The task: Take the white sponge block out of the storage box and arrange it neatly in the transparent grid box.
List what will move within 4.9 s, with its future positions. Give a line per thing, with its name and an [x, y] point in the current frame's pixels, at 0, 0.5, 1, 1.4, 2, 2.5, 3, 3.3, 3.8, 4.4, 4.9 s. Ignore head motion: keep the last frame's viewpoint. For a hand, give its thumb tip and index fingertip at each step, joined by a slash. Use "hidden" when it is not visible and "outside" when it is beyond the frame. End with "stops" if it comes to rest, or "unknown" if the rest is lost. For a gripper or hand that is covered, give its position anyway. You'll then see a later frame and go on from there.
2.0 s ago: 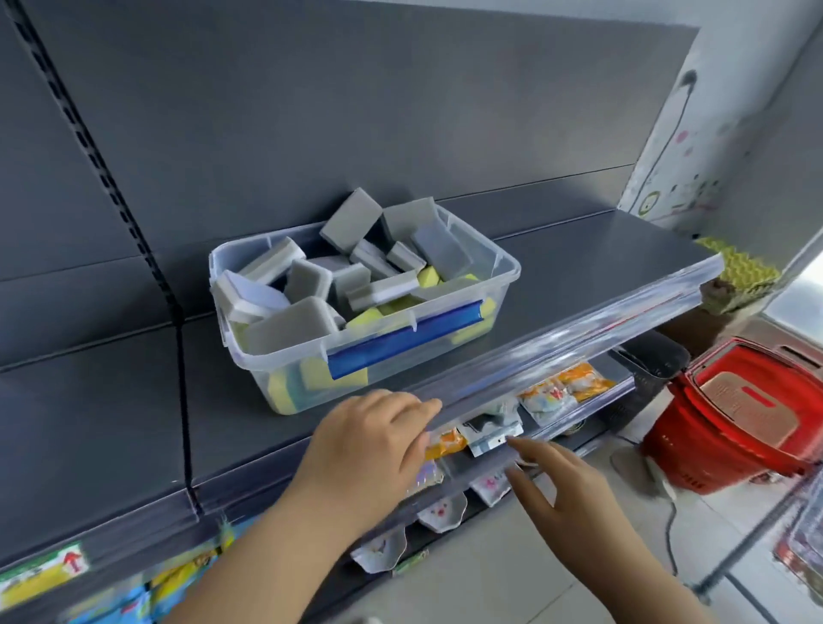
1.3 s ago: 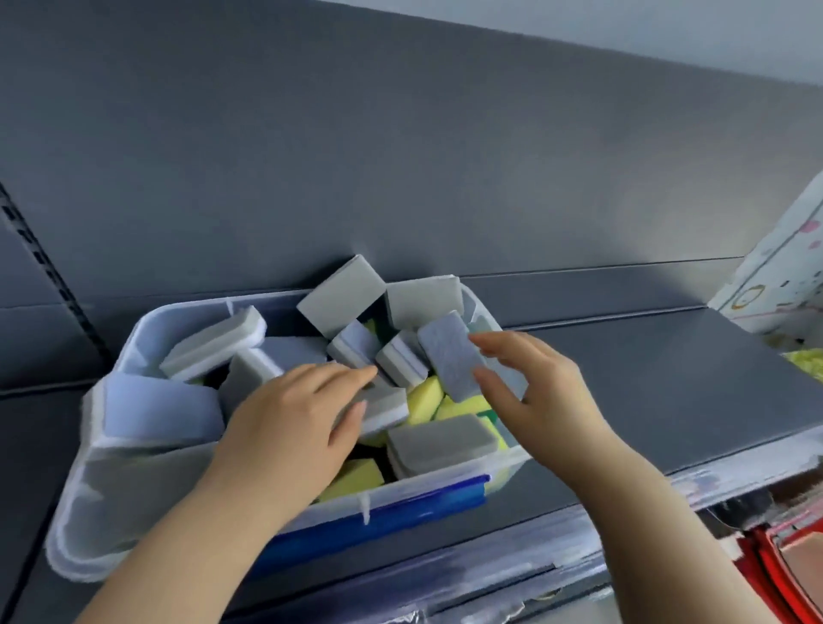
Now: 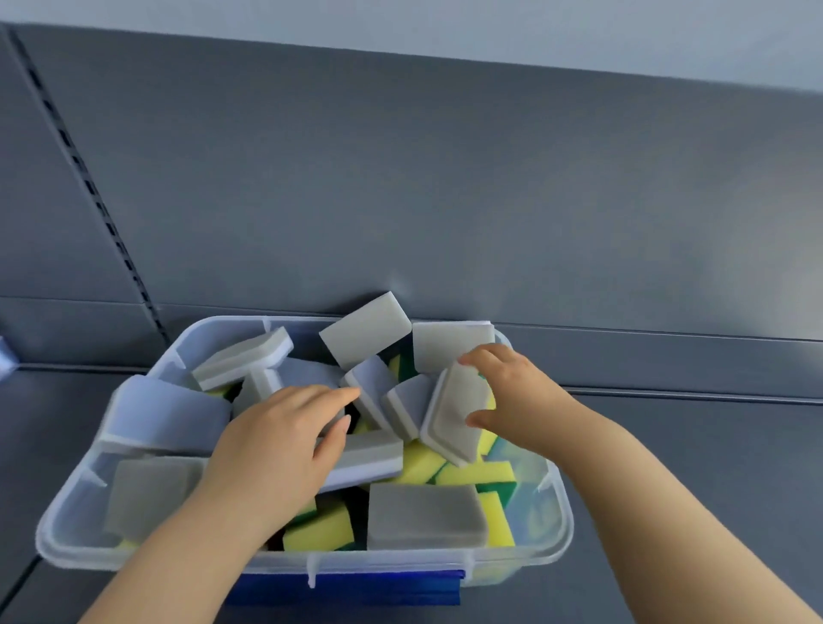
white-grey sponge block: [457, 412] [435, 423] [433, 351] [435, 385] [445, 435] [447, 387] [462, 424] [462, 432] [466, 396] [430, 397] outside
white-grey sponge block: [364, 459] [364, 459] [348, 457] [348, 437] [354, 381] [337, 392] [388, 447] [394, 463] [378, 371] [306, 409] outside
left hand: [336, 441]/[352, 403] [328, 435]/[345, 409] [357, 442]/[362, 404] [345, 431]/[363, 383] [334, 388]/[334, 336] [325, 374]/[317, 320] [379, 413]/[392, 376] [409, 450]/[411, 383] [372, 338]/[374, 303] [306, 391]/[300, 326] outside
right hand: [462, 414]/[453, 351] [443, 391]/[455, 374] [471, 343]/[471, 334] [472, 366]/[481, 344] [447, 441]/[454, 399] [452, 394]/[465, 320] [462, 426]/[495, 385] [463, 438]/[495, 393] [470, 395]/[486, 361] [434, 401]/[444, 365] [89, 623]/[111, 565]

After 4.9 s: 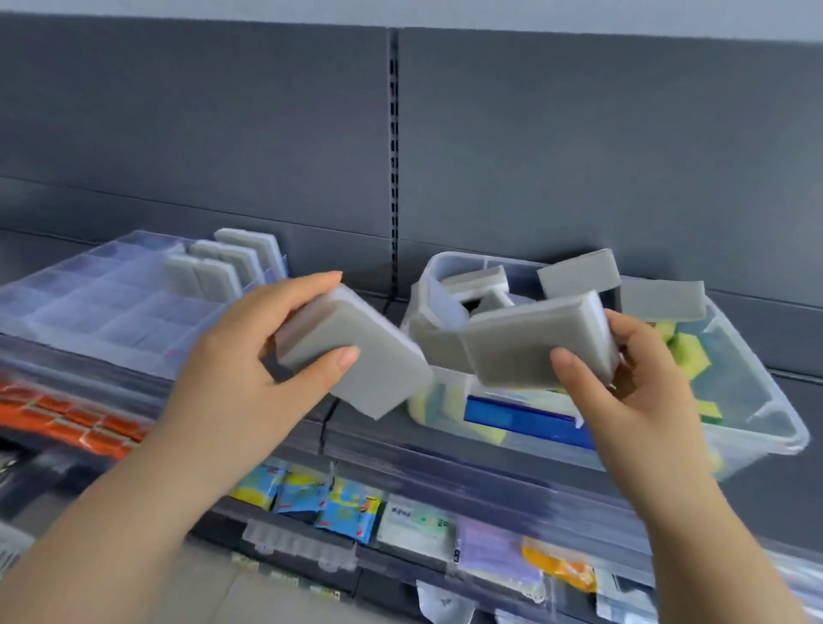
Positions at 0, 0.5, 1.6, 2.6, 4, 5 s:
white-grey sponge block: [538, 342] [257, 367] [200, 292] [213, 328] [201, 319] [211, 295]
white-grey sponge block: [354, 352] outside [21, 212] [89, 250] [92, 257] [26, 281]
left hand: [353, 360]/[344, 275] outside [48, 246]/[63, 216] [119, 276]/[140, 247] [118, 263]/[143, 262] outside/[49, 371]
right hand: [554, 353]/[577, 320] [213, 379]/[218, 341] [165, 275]/[162, 246] [179, 312]/[190, 289] [171, 300]/[190, 273] [18, 395]/[76, 367]

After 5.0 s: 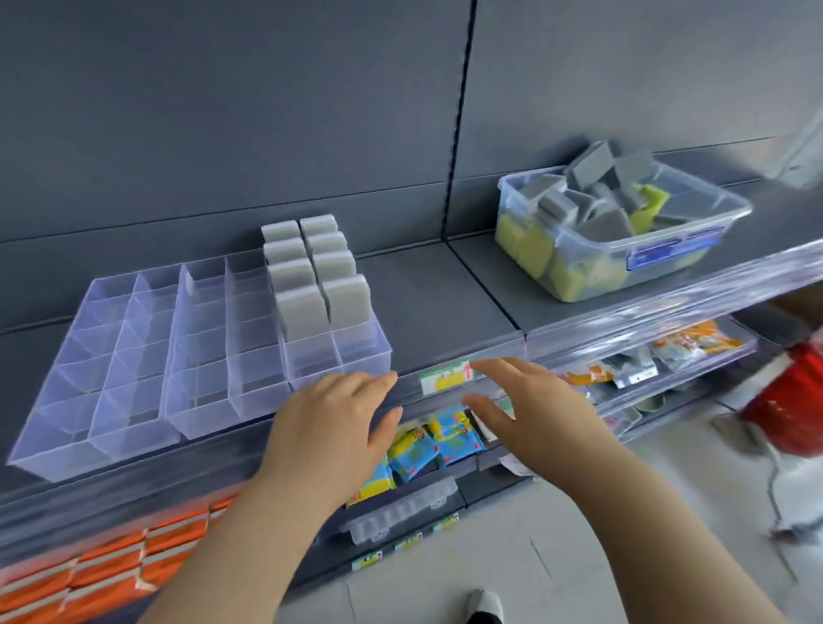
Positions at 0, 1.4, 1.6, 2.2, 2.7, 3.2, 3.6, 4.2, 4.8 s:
white-grey sponge block: hidden [640, 225] [640, 225] [674, 155] [625, 178] [658, 159] [674, 133] [694, 143] [726, 110]
white-grey sponge block: hidden [701, 210] [701, 210] [688, 224] [683, 166] [666, 153] [671, 154] [697, 187] [708, 166]
left hand: [394, 408]/[386, 388] [632, 213]/[653, 201] [616, 238]/[640, 223] [648, 160]/[653, 127] [613, 187]/[589, 157] [639, 167]/[624, 140] [653, 140]/[644, 117] [670, 147]/[660, 132] [696, 129]/[700, 94]
right hand: [465, 386]/[464, 347] [738, 198]/[727, 187] [696, 190]/[682, 185] [692, 226]/[647, 218] [678, 154]/[672, 145] [675, 146]/[662, 146] [679, 163]/[667, 149] [680, 180]/[673, 165] [702, 167]/[702, 143]

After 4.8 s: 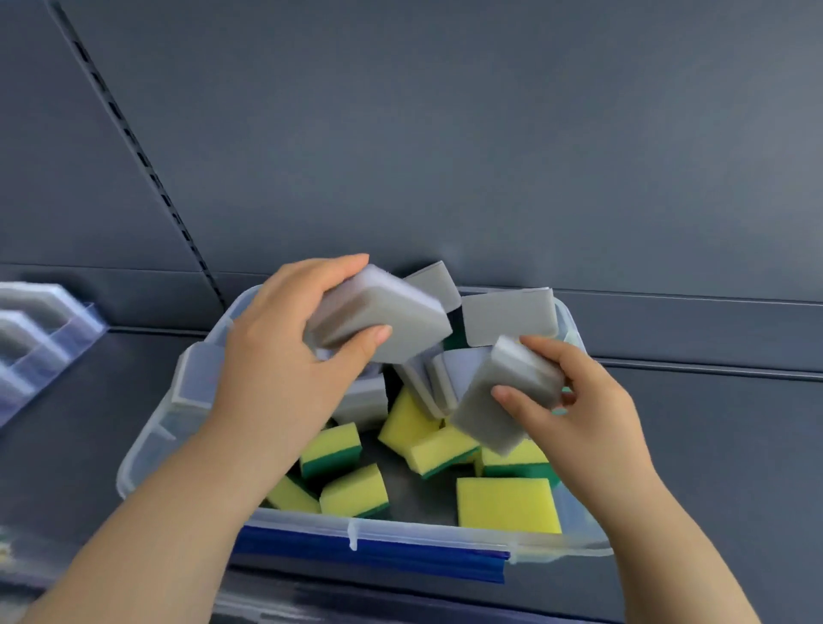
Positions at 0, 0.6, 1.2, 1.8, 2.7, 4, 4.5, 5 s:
white-grey sponge block: [379, 316] outside outside outside outside outside outside outside
white-grey sponge block: [507, 394] outside outside outside outside outside outside outside
left hand: [384, 324]/[372, 255] outside outside outside outside outside outside outside
right hand: [497, 391]/[515, 337] outside outside outside outside outside outside outside

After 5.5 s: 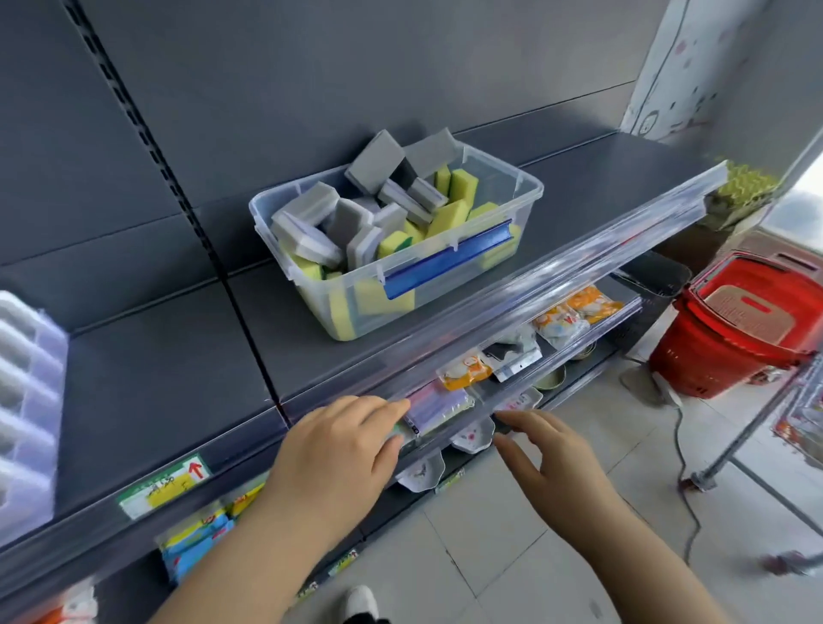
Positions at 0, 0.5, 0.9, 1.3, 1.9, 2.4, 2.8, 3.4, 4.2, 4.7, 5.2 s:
white-grey sponge block: [431, 152] [431, 152] [431, 152] [430, 155] [451, 140] [477, 146] [476, 141] [481, 120] [105, 494] outside outside
white-grey sponge block: [375, 161] [375, 161] [375, 161] [375, 161] [375, 161] [381, 175] [404, 136] [417, 155] outside outside outside
left hand: [398, 438]/[404, 415] [405, 232]/[408, 217] [395, 188]/[395, 177] [408, 171]/[397, 170] [402, 165]/[399, 156] [386, 154]/[390, 134] [407, 129]/[408, 110] [442, 158]/[422, 119] outside outside outside
right hand: [494, 436]/[487, 409] [489, 224]/[478, 204] [470, 159]/[460, 141] [451, 138]/[435, 120] [469, 136]/[459, 117] [488, 141]/[486, 114] [486, 136]/[484, 108] [493, 134]/[508, 90] [132, 515]/[60, 454] outside outside

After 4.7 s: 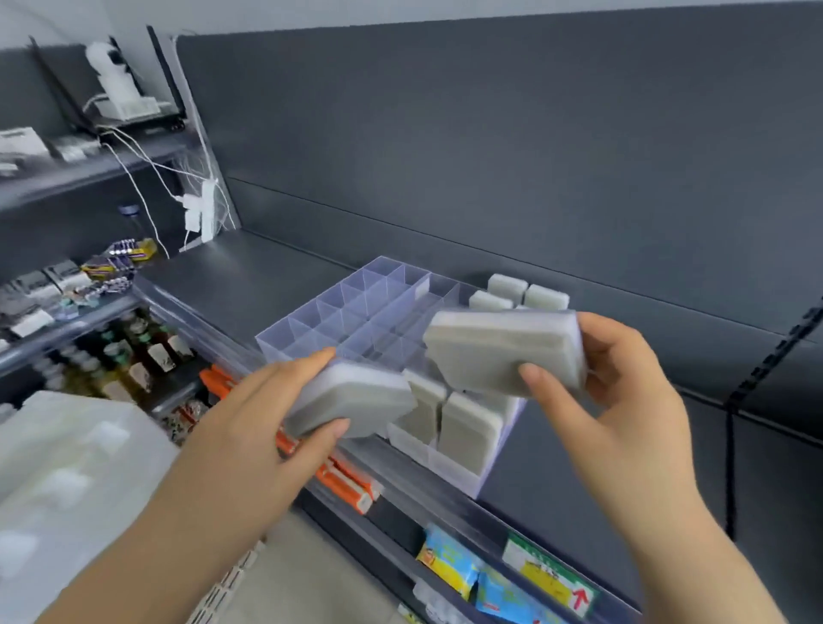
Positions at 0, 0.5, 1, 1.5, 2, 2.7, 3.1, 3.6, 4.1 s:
white-grey sponge block: [504, 350] [434, 232] [434, 238] [441, 263] [441, 272] [446, 268] stops
white-grey sponge block: [350, 399] [319, 299] [308, 246] [294, 239] [296, 238] [410, 237] [416, 242] [421, 249] [427, 264]
left hand: [343, 429]/[336, 358] [314, 312]/[310, 265] [302, 261]/[311, 225] [286, 254]/[301, 222] [289, 253]/[302, 223] [419, 233]/[435, 212] [423, 237]/[440, 219] [429, 244]/[448, 228] [434, 268]/[453, 252]
right hand: [523, 377]/[554, 329] [455, 253]/[471, 217] [449, 242]/[462, 221] [467, 262]/[469, 255] [470, 272]/[467, 264] [453, 280]/[462, 265] stops

